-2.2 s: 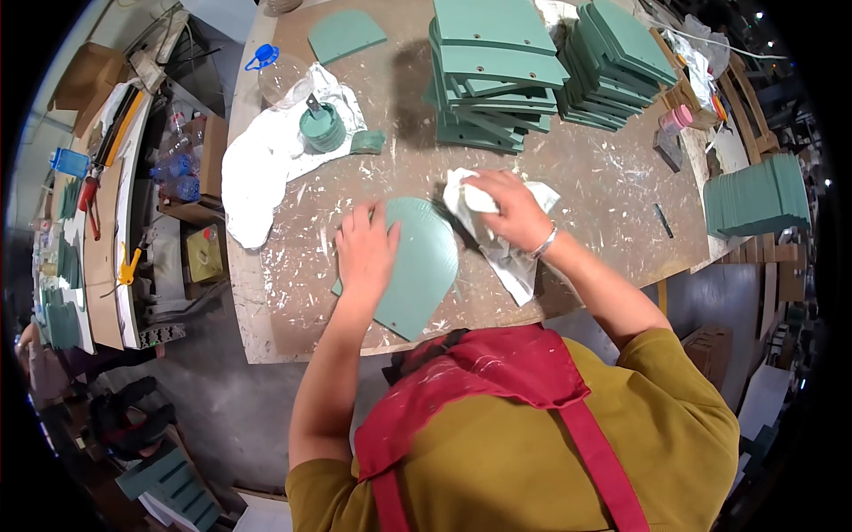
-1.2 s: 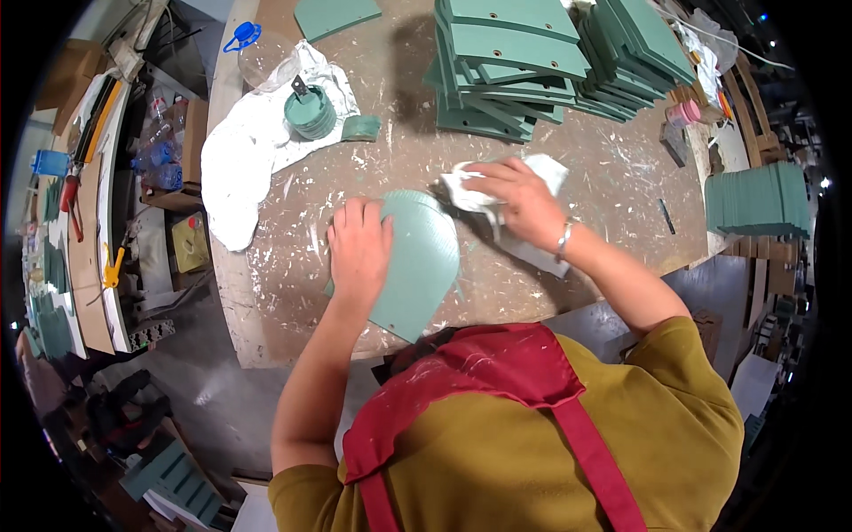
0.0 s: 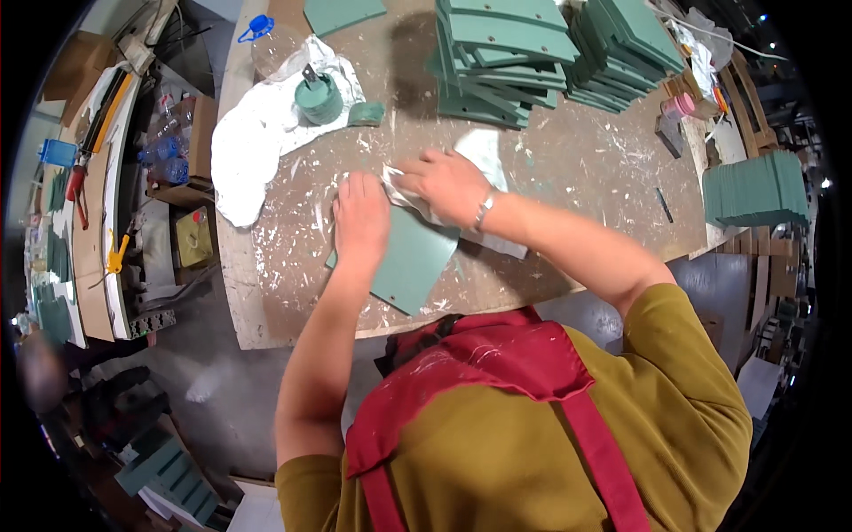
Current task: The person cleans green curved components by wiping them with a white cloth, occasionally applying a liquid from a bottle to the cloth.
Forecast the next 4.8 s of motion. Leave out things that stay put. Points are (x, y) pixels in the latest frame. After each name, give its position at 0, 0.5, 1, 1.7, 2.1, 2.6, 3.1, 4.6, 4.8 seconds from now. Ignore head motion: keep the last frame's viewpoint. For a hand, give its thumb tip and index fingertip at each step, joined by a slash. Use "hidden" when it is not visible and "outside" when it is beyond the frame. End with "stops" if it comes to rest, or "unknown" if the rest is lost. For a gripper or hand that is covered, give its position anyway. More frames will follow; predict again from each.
white wiping cloth: (466, 189) (485, 195) (505, 218) (530, 253) (520, 232) (502, 207) (482, 245) (505, 262) (511, 262)
small bunch of green arched panels: (405, 250) (408, 243) (405, 241) (403, 237) (427, 230) (428, 219) (429, 224) (419, 239) (430, 240)
left hand: (378, 194)/(375, 188) (382, 193)/(379, 186) (380, 189)/(376, 184) (376, 185)/(370, 166) (407, 208)/(406, 178) (417, 196)/(411, 168) (410, 200)/(405, 172) (383, 275)/(369, 251) (398, 279)/(382, 252)
right hand: (428, 199)/(404, 186) (449, 192)/(425, 175) (478, 239)/(450, 220) (527, 238)/(505, 217) (492, 230)/(472, 218) (491, 225)/(464, 220) (477, 260)/(448, 262) (495, 256)/(476, 223) (501, 253)/(484, 224)

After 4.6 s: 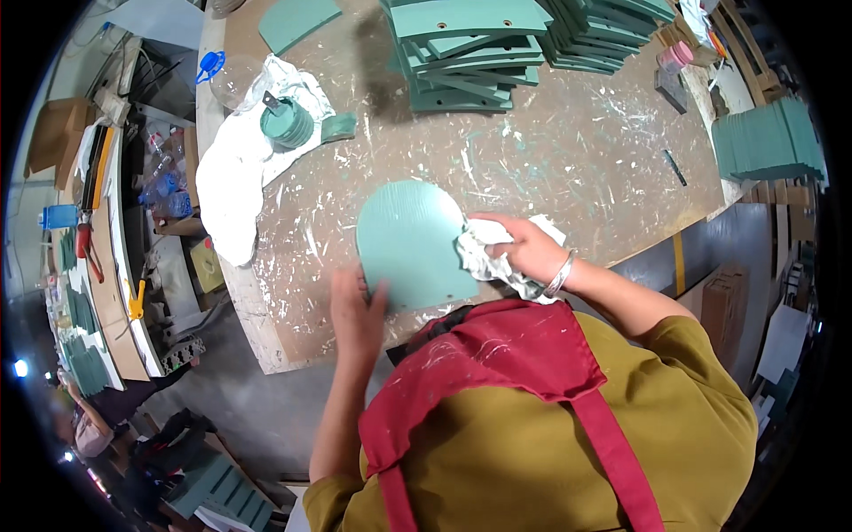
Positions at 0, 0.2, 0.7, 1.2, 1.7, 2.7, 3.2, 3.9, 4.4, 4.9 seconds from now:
white wiping cloth: (506, 255) (512, 255) (520, 230) (514, 186) (504, 156) (459, 198) (437, 200) (538, 157) (538, 157) (526, 158)
small bunch of green arched panels: (413, 245) (424, 244) (442, 236) (448, 227) (447, 218) (437, 252) (444, 262) (426, 238) (421, 233) (407, 232)
left hand: (383, 286)/(366, 264) (398, 289)/(378, 264) (426, 273)/(398, 251) (424, 251)/(406, 228) (420, 260)/(412, 249) (421, 276)/(409, 255) (420, 276)/(406, 253) (406, 282)/(384, 244) (393, 259)/(370, 230) (354, 217)/(360, 215)
right hand: (493, 251)/(469, 219) (500, 248)/(478, 218) (516, 229)/(504, 204) (520, 181)/(499, 156) (482, 146)/(455, 131) (435, 225)/(406, 223) (404, 231)/(378, 228) (471, 223)/(462, 187) (473, 242)/(460, 201) (528, 168)/(532, 126)

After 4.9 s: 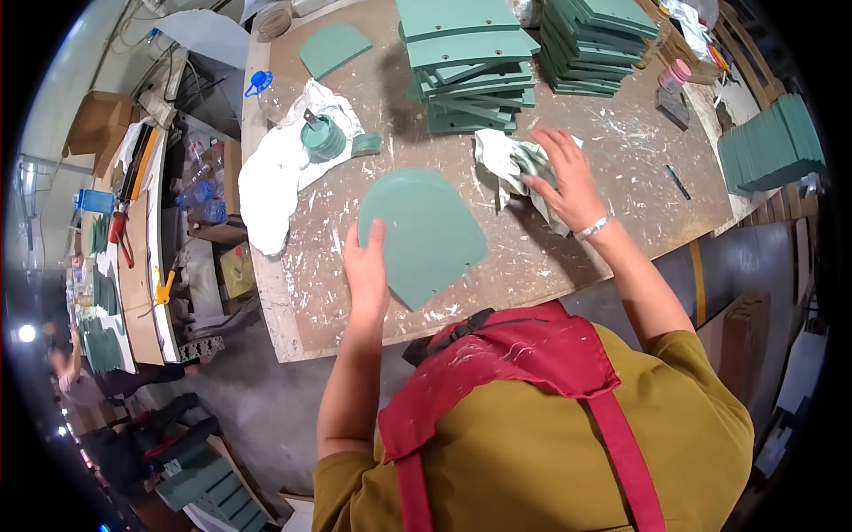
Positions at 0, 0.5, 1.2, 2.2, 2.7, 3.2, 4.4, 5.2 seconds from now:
white wiping cloth: (526, 173) (379, 216) (535, 201) (494, 243) (522, 228) (489, 261) (559, 183) (559, 183)
small bunch of green arched panels: (419, 235) (444, 265) (440, 245) (431, 237) (431, 236) (439, 236) (460, 226) (449, 199)
left hand: (374, 218)/(380, 220) (415, 247)/(397, 227) (385, 214)/(399, 208) (391, 213)/(399, 211) (386, 224)/(372, 213) (437, 211)/(431, 184) (439, 261)/(393, 219) (405, 206)/(396, 186)
right hand: (528, 182)/(530, 144) (449, 224)/(435, 201) (488, 207)/(486, 181) (463, 274)/(450, 267) (508, 218)/(497, 192) (461, 271)/(454, 263) (479, 208)/(476, 183) (470, 165)/(470, 152)

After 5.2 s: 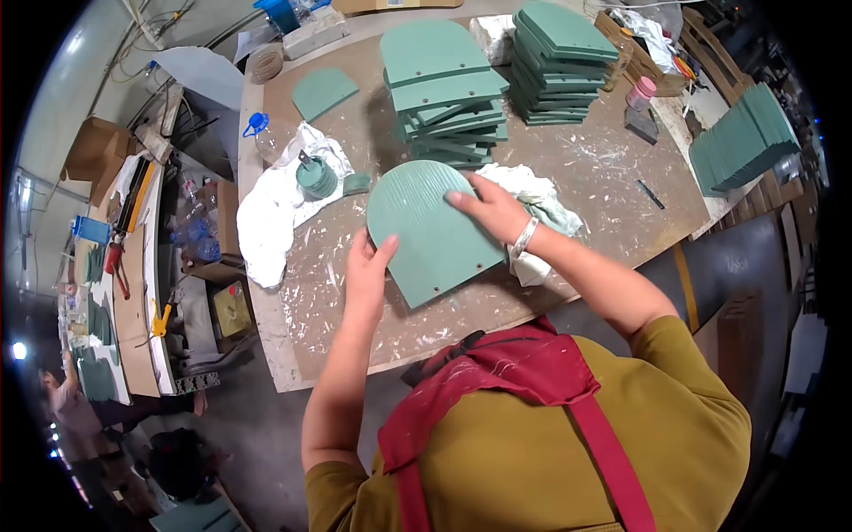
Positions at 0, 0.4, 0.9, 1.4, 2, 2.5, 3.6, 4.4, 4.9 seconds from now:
white wiping cloth: (538, 206) (538, 206) (538, 206) (538, 206) (538, 206) (538, 206) (538, 206) (534, 221) (615, 164)
small bunch of green arched panels: (433, 229) (441, 257) (432, 89) (436, 46) (434, 66) (422, 71) (430, 60) stops
tall stack of green arched panels: (445, 97) (445, 97) (445, 97) (445, 97) (445, 109) (448, 109) (438, 114) stops
left hand: (393, 236)/(384, 220) (390, 243)/(406, 248) (365, 73)/(368, 64) (394, 33)/(392, 41) (370, 81)/(389, 99) (393, 103)/(407, 112) (367, 95)/(387, 109) (367, 106)/(380, 119) (368, 103)/(376, 118)
right hand: (450, 196)/(450, 185) (458, 215)/(452, 227) (472, 50)/(464, 37) (458, 21)/(464, 13) (491, 55)/(479, 71) (490, 85)/(463, 104) (492, 93)/(467, 111) (564, 226)/(556, 213) (484, 87)/(461, 103)

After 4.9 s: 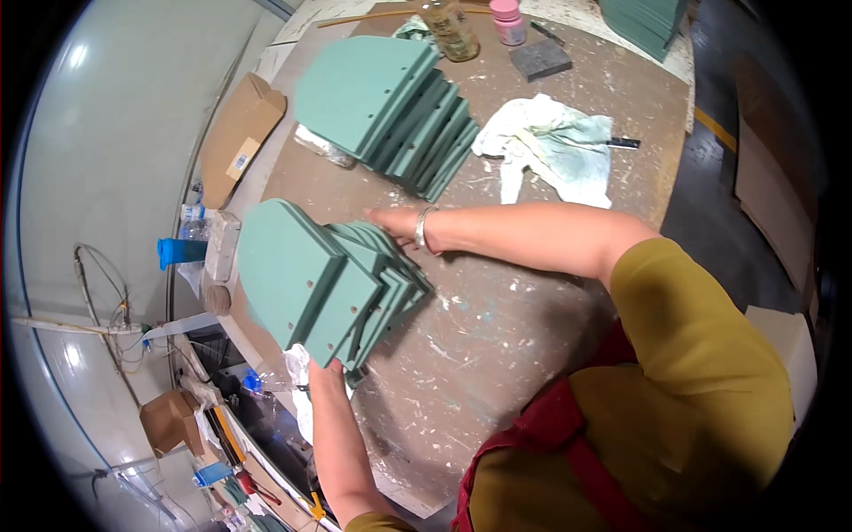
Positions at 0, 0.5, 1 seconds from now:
small bunch of green arched panels: (289, 271) (331, 314) (411, 415)
tall stack of green arched panels: (353, 293) (370, 314) (396, 346)
left hand: (303, 307)/(322, 296) (332, 326)/(339, 311) (343, 374)/(342, 345)
right hand: (362, 213)/(364, 236) (359, 245)/(364, 249) (384, 260)/(379, 270)

